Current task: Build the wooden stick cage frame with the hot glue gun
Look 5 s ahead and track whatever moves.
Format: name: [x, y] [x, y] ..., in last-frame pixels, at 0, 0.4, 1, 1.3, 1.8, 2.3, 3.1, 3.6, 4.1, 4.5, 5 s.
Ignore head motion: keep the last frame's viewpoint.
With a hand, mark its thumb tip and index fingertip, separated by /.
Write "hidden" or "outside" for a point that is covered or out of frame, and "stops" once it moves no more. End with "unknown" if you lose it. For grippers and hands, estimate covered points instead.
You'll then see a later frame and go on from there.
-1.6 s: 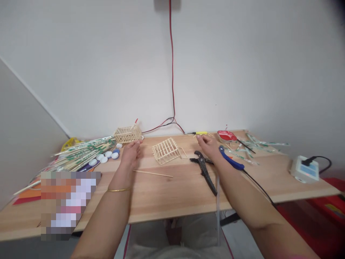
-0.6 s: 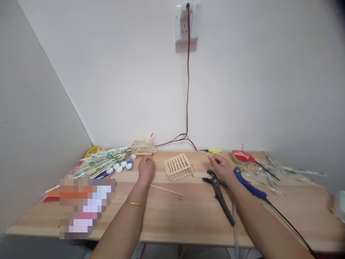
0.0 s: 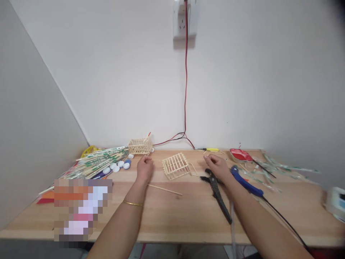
wooden stick cage frame: [176, 166] [176, 166] [176, 166] [176, 166] [176, 166] [176, 166] [176, 166] [176, 166] [175, 164] [170, 163] [164, 157]
left hand: [152, 162]/[151, 160] [151, 163]/[151, 157] [147, 157]/[145, 157] [148, 156]/[149, 157] [152, 153]/[154, 158] [153, 154]/[155, 159] [151, 172]/[152, 174] [168, 181]/[158, 157] [170, 177]/[160, 157] [155, 157]/[167, 163] [152, 158]/[159, 156]
right hand: [205, 157]/[211, 165] [205, 157]/[212, 165] [205, 157]/[211, 165] [206, 157]/[212, 165] [207, 156]/[212, 164] [207, 156]/[211, 164] [181, 195]/[183, 197] [193, 175]/[190, 157] [187, 169]/[178, 149] [182, 162]/[168, 158] [184, 169]/[185, 148]

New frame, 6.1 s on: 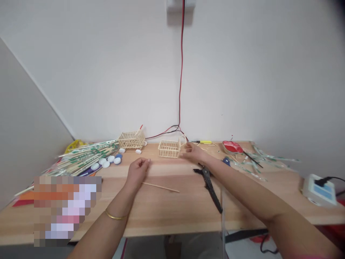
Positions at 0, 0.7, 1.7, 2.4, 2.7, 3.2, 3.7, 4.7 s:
left hand: [151, 160]/[149, 166] [162, 144]/[172, 151] [154, 150]/[177, 143] [146, 144]/[173, 142] [149, 145]/[175, 146] [176, 160]/[178, 151] [168, 154]/[168, 158] [170, 154]/[170, 163]
right hand: [180, 156]/[183, 146] [184, 154]/[186, 167] [179, 166]/[185, 175] [183, 159]/[178, 165] [175, 173]/[171, 170] [183, 152]/[183, 162] [182, 155]/[168, 158] [188, 156]/[174, 158]

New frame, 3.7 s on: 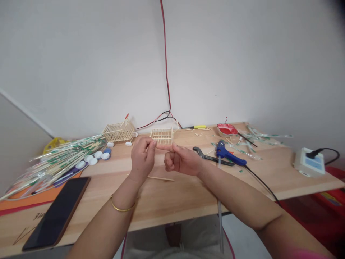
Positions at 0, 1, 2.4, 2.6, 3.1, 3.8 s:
long wooden stick: [154, 178] [154, 178] [154, 178] [154, 178] [148, 177] [151, 170]
left hand: [156, 143]/[157, 148] [159, 143]/[160, 153] [183, 178]/[186, 179] [157, 149]/[159, 148] [112, 148]/[108, 149] [114, 147]/[110, 147]
right hand: [172, 142]/[158, 148] [179, 143]/[163, 146] [175, 141]/[174, 145] [169, 155]/[168, 157] [170, 178]/[167, 178] [176, 169]/[174, 170]

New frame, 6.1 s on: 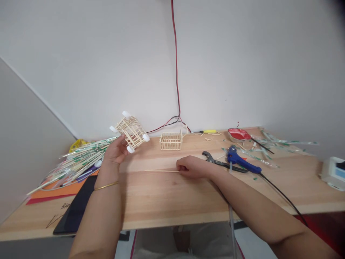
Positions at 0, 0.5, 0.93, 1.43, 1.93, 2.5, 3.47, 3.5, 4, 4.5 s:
wooden stick cart with white wheels: [131, 132] [134, 137] [134, 135] [128, 130] [133, 133] [137, 136] stops
blue hot glue gun: [240, 160] [240, 160] [240, 160] [240, 160] [240, 160] [240, 160] [236, 156] [237, 155] [239, 140] [227, 145]
right hand: [183, 172]/[182, 173] [184, 172]/[182, 173] [184, 172]/[182, 173] [183, 172]/[182, 173] [184, 172]/[182, 173] [183, 172]/[182, 173] [239, 161]/[239, 158] [239, 160]/[240, 158] [242, 147]/[234, 142] [225, 150]/[218, 149]

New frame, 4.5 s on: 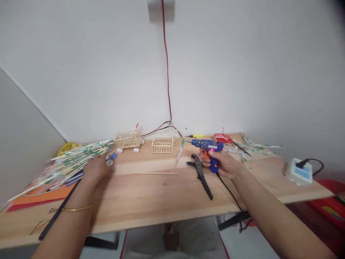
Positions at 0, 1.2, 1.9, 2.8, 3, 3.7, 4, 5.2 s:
blue hot glue gun: [210, 148] [280, 155] [242, 155] [188, 151] [188, 152] [187, 152] stops
white bottle cap: [109, 163] [109, 163] [109, 163] hidden hidden [134, 150] [154, 151] [156, 154]
green and clear plastic wrapper: [180, 151] [217, 155] hidden [216, 153] stops
left hand: [111, 163]/[108, 157] [209, 152]/[207, 150] [207, 154]/[205, 156] [111, 160]/[109, 159] unknown
right hand: [208, 152]/[202, 152] [275, 160]/[266, 161] [235, 166]/[230, 163] [184, 161]/[183, 162] [186, 164]/[184, 163] [183, 164]/[181, 164] [179, 163]/[179, 165] [179, 163]/[181, 166]

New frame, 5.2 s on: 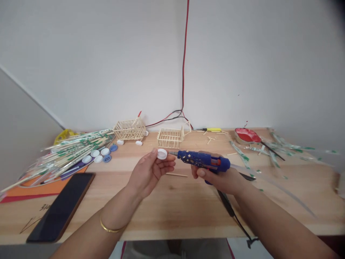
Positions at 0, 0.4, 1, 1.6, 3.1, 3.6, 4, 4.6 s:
blue hot glue gun: [205, 161] hidden hidden [196, 167] [193, 166] stops
white bottle cap: [162, 154] [167, 186] [171, 169] [163, 157] stops
left hand: [158, 149]/[168, 154] [157, 150]/[164, 154] [171, 175]/[175, 174] [161, 156]/[169, 154] [162, 157]/[169, 154] [163, 157]/[170, 154] stops

